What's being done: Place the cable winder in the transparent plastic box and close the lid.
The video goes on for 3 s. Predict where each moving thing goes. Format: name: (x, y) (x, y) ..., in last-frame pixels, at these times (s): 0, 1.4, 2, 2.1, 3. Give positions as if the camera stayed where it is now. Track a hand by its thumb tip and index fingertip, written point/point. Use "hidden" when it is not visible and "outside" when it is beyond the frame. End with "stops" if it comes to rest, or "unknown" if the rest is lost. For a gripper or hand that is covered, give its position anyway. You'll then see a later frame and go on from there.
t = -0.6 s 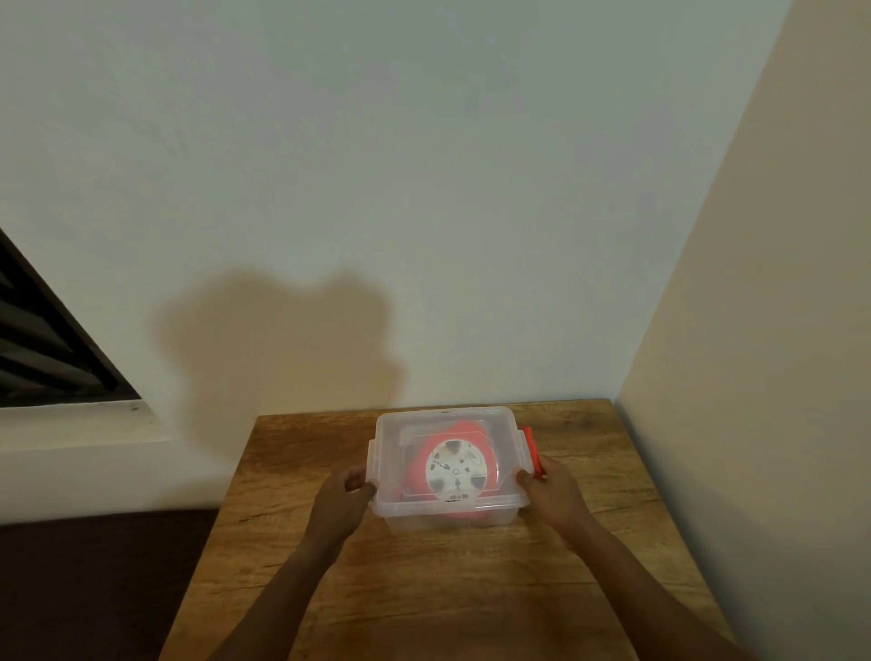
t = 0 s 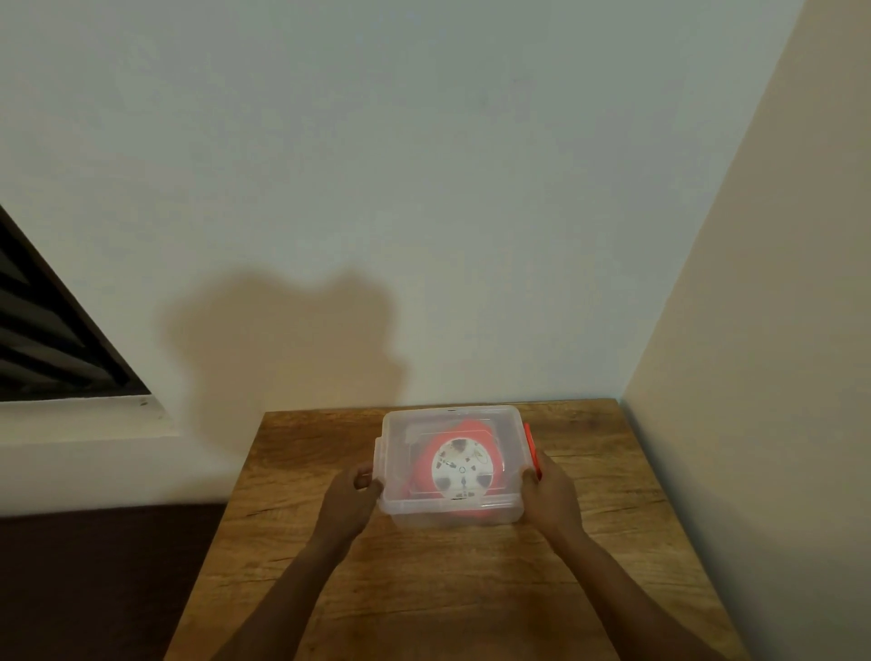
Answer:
transparent lidded plastic box with red latches and red cable winder: (455, 465) (456, 466) (458, 466) (458, 466) (579, 398)
left hand: (379, 478)/(376, 463) (389, 472)/(383, 463) (388, 474)/(386, 467) (391, 476)/(384, 459) (528, 415)/(514, 370)
right hand: (528, 466)/(524, 451) (528, 466)/(529, 443) (528, 466)/(527, 444) (528, 466)/(527, 444) (661, 398)/(655, 367)

